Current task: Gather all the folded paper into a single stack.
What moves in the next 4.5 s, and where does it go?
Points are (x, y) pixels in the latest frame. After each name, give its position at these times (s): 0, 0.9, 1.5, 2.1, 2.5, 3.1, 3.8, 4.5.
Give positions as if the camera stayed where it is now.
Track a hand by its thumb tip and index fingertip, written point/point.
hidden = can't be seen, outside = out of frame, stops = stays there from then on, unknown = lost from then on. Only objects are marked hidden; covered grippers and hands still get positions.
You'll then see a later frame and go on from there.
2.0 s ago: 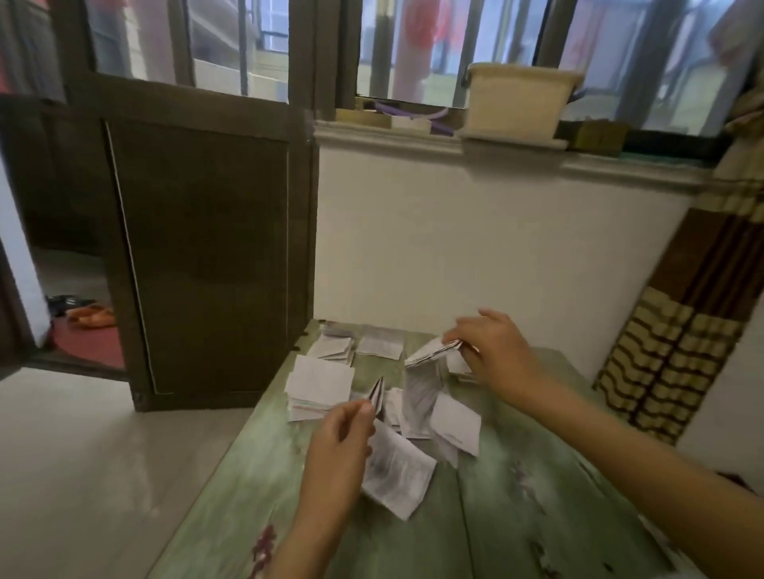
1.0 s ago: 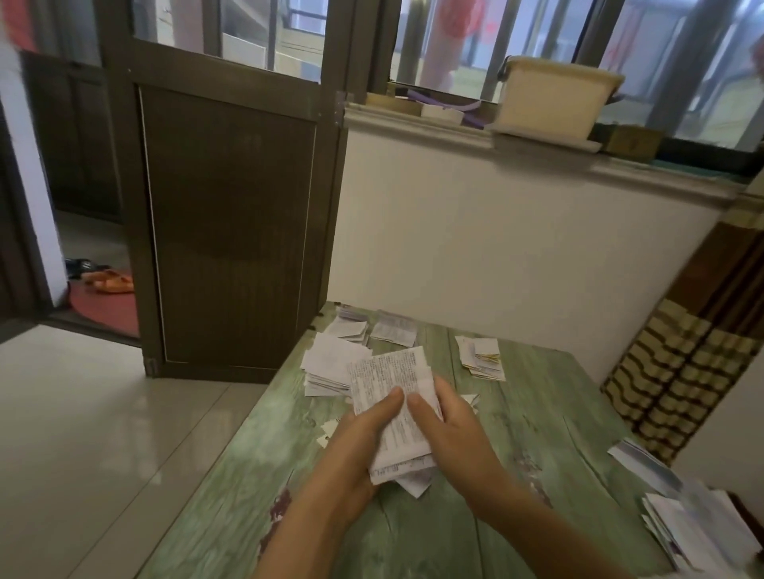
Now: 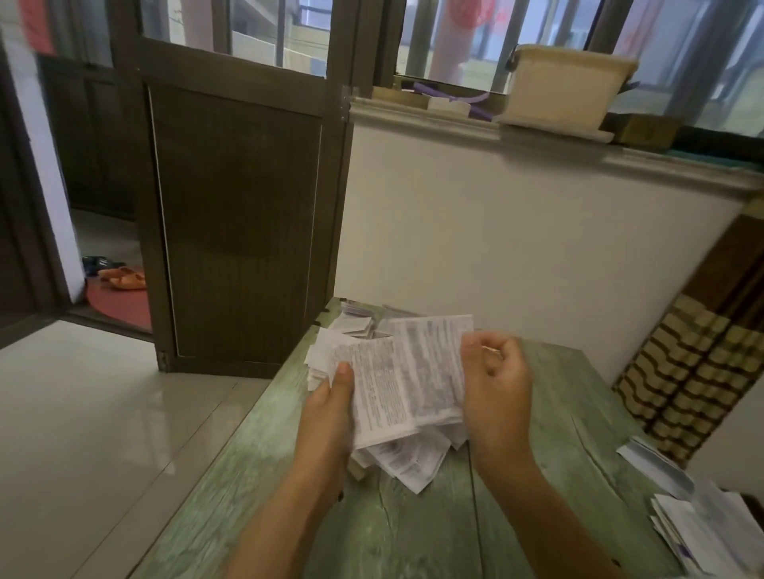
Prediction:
stack of folded printed leaflets: (394, 384) (336, 397) (373, 411) (315, 399) (320, 415) (323, 419) (351, 407) (357, 428)
blank white folded paper: (469, 411) (469, 411) (450, 376) (317, 406) (318, 417) (321, 420) hidden hidden
folded leaflet with dense print: (412, 458) (412, 458) (412, 458) (412, 458) (409, 439) (447, 451) (357, 427) (351, 416)
plain white folded sheet: hidden hidden hidden hidden (384, 467) (384, 467) (384, 467) (439, 452)
left hand: (345, 357)/(374, 361) (323, 373)/(331, 380) (356, 374)/(372, 382) (309, 370)/(310, 380) (312, 386)/(309, 393) (316, 387)/(314, 391) (346, 396)/(368, 407) (359, 406)/(364, 408)
right hand: (472, 331)/(470, 340) (469, 376)/(493, 404) (463, 366)/(461, 363) (430, 388)/(439, 373) (438, 419)/(439, 423) (460, 450)/(467, 439) (354, 422)/(349, 410) (453, 437)/(458, 443)

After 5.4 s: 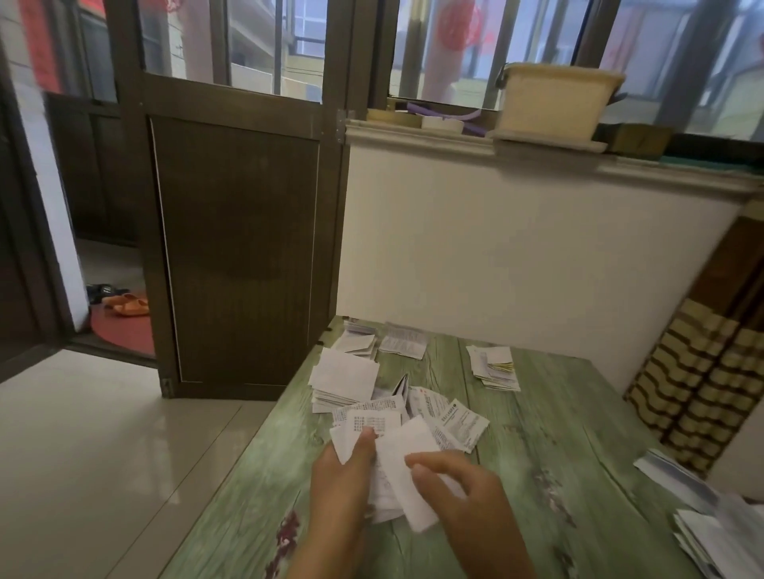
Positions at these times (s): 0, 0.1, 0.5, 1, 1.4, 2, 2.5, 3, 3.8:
stack of folded printed leaflets: (372, 460) (385, 460) (395, 457) (404, 460) (390, 442) (361, 464) (333, 461) (344, 465) (375, 475)
folded leaflet with dense print: (374, 448) (385, 457) (389, 455) (397, 459) hidden hidden hidden hidden hidden
plain white folded sheet: (417, 472) (445, 463) (474, 442) (466, 454) (394, 432) (351, 453) (311, 449) hidden hidden
small white folded leaflet: hidden hidden hidden hidden hidden (440, 454) (443, 458) (350, 443) (373, 459)
left hand: (371, 429)/(376, 432) (379, 427)/(385, 427) (377, 423)/(400, 433) (388, 421)/(408, 430) (383, 427)/(397, 431) (386, 449)/(399, 446) (336, 432)/(345, 432) (343, 461)/(361, 455) (370, 435)/(379, 436)
right hand: (403, 474)/(399, 469) (433, 463)/(434, 447) (468, 433)/(467, 397) (459, 429)/(446, 395) (411, 416)/(414, 389) (382, 448)/(405, 402) (457, 440)/(459, 441) (363, 456)/(360, 442) (376, 454)/(379, 426)

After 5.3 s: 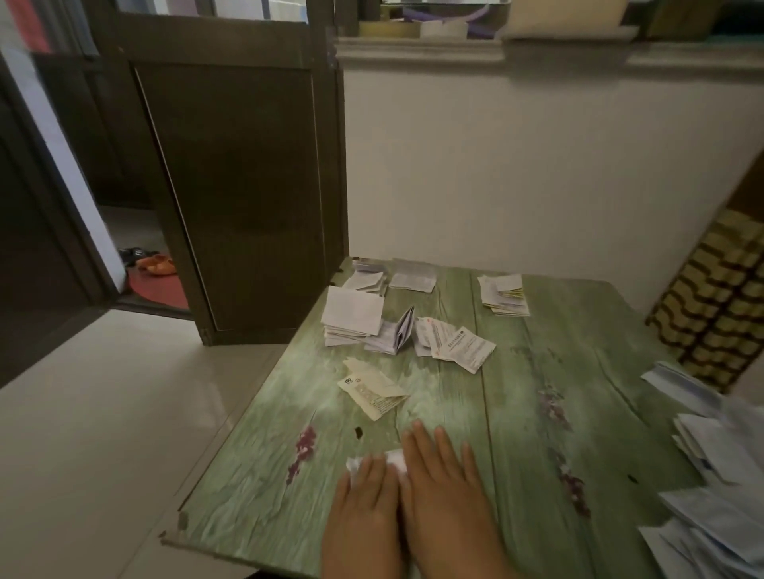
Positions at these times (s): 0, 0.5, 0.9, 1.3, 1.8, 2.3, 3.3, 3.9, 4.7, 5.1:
stack of folded printed leaflets: (388, 478) (392, 481) (395, 491) (396, 489) (396, 475) (460, 426) (545, 298) (537, 292) stops
left hand: (388, 473)/(388, 503) (403, 526)/(396, 495) (393, 496)/(351, 443) (384, 487)/(343, 463) (414, 463)/(372, 463) (455, 418)/(451, 404) (462, 319)/(466, 313) (416, 307)/(425, 300) (404, 361)/(419, 354) (404, 367)/(414, 364)
right hand: (407, 452)/(404, 462) (395, 463)/(416, 409) (411, 463)/(428, 422) (409, 465)/(428, 422) (416, 461)/(434, 415) (479, 425)/(480, 412) (553, 308)/(579, 306) (536, 274)/(537, 271) (463, 337)/(474, 328) (457, 342)/(457, 328)

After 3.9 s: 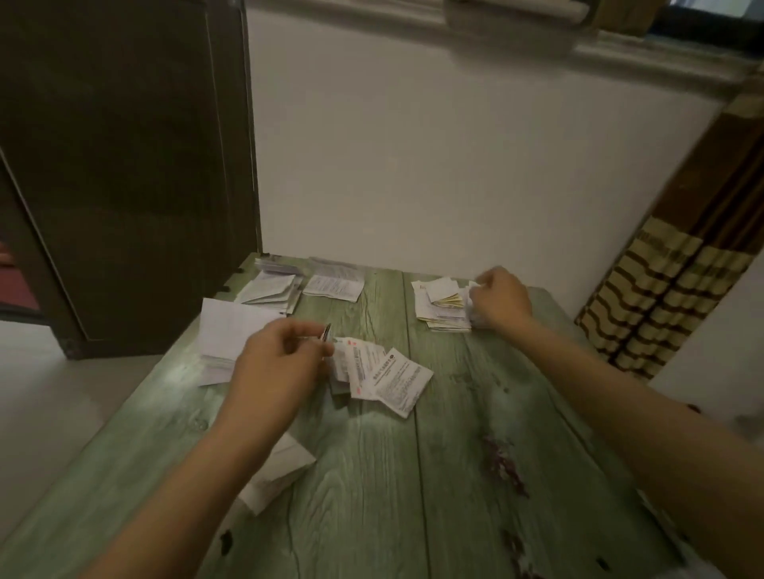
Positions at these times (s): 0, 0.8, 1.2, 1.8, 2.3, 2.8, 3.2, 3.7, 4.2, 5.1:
bundle of folded medicine leaflets: (399, 382) (395, 389) (387, 387) (298, 470) (249, 448) (197, 452) (76, 480) (131, 490) (136, 500) (154, 467)
folded leaflet with logo and bold title: (345, 367) (345, 367) (345, 367) (345, 367) (374, 337) (175, 447) (46, 486) (108, 495) (114, 506) (138, 473)
pale yellow folded leaflet: (276, 473) (276, 473) (276, 473) (276, 473) (276, 473) (263, 444) (254, 423) (258, 412) (268, 453) hidden
left hand: (323, 336)/(336, 327) (299, 426)/(322, 415) (296, 439)/(311, 437) (273, 456)/(280, 442) (212, 427)/(233, 419) (163, 426)/(204, 414) (56, 484)/(55, 473) (96, 492)/(115, 477) (101, 498)/(116, 491) (117, 453)/(93, 435)
right hand: (479, 284)/(480, 278) (391, 368)/(405, 357) (384, 372)/(384, 355) (353, 334)/(366, 342) (383, 333)/(376, 346) (186, 441)/(185, 440) (277, 398)/(289, 380) (249, 425)/(262, 407) (230, 457)/(255, 419) (174, 423)/(151, 403)

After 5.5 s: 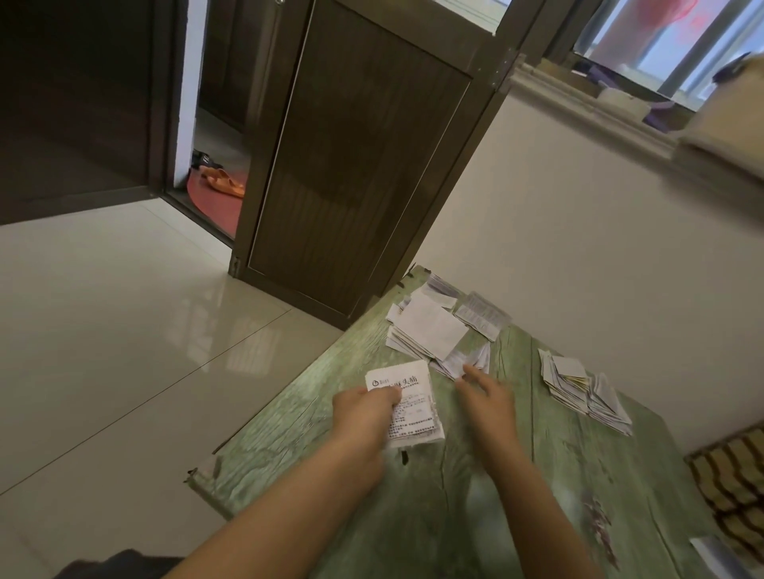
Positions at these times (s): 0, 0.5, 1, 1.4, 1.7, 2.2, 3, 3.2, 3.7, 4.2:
bundle of folded medicine leaflets: (405, 405) (406, 407) (412, 376) (390, 378) (414, 388) (411, 400) (414, 405) (408, 403) (414, 398) (418, 410)
folded leaflet with logo and bold title: (402, 402) (403, 403) (395, 388) (388, 376) (414, 386) (412, 398) hidden hidden hidden hidden
thick multi-fold white leaflet: (468, 363) (517, 376) (409, 373) hidden hidden hidden (436, 410) (436, 410) (441, 407) (446, 417)
left hand: (399, 394)/(396, 393) (402, 389)/(408, 391) (408, 344)/(436, 343) (372, 344)/(375, 343) (415, 376)/(402, 333) (421, 394)/(406, 365) (414, 377)/(401, 355) (413, 387)/(395, 347) (424, 393)/(415, 363) (433, 392)/(430, 395)
right hand: (451, 379)/(459, 361) (518, 394)/(532, 387) (432, 384)/(434, 373) (444, 384)/(419, 374) (414, 387)/(418, 358) (420, 407)/(431, 394) (423, 399)/(418, 375) (413, 400)/(406, 375) (417, 409)/(412, 384) (427, 408)/(433, 393)

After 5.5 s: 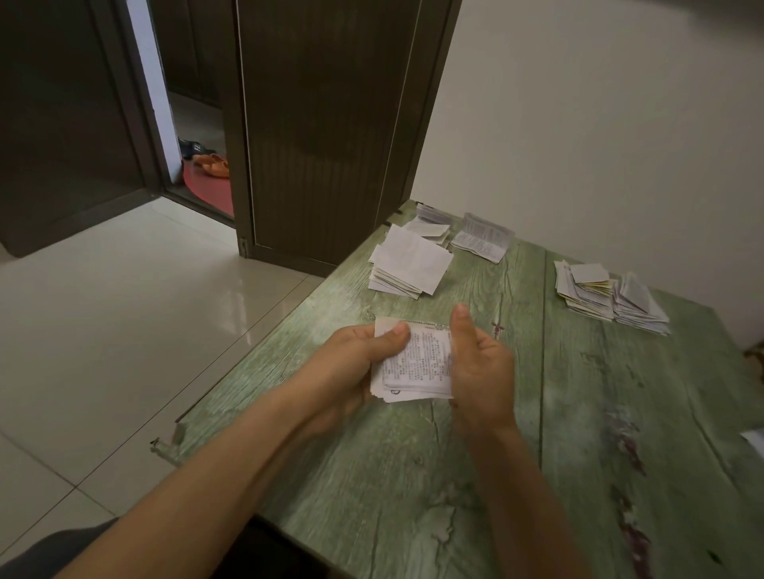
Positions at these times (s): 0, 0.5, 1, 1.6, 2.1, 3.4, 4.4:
bundle of folded medicine leaflets: (414, 361) (411, 351) (359, 308) (362, 311) (354, 309) (382, 314) (392, 323)
thick multi-fold white leaflet: (417, 359) (411, 351) (359, 306) (364, 308) (356, 306) (382, 314) hidden
small pile of blank folded sheets: (412, 261) (412, 261) (412, 261) (395, 279) (391, 286) (397, 331) (399, 326)
left hand: (412, 329)/(434, 342) (410, 314)/(415, 338) (365, 293)/(362, 291) (368, 297)/(370, 295) (359, 296)/(360, 296) (387, 291)/(378, 295) (380, 288)/(400, 292)
right hand: (456, 306)/(427, 345) (433, 349)/(432, 346) (442, 254)/(459, 226) (390, 289)/(405, 266) (391, 289)/(392, 297) (404, 292)/(384, 289) (406, 299)/(407, 302)

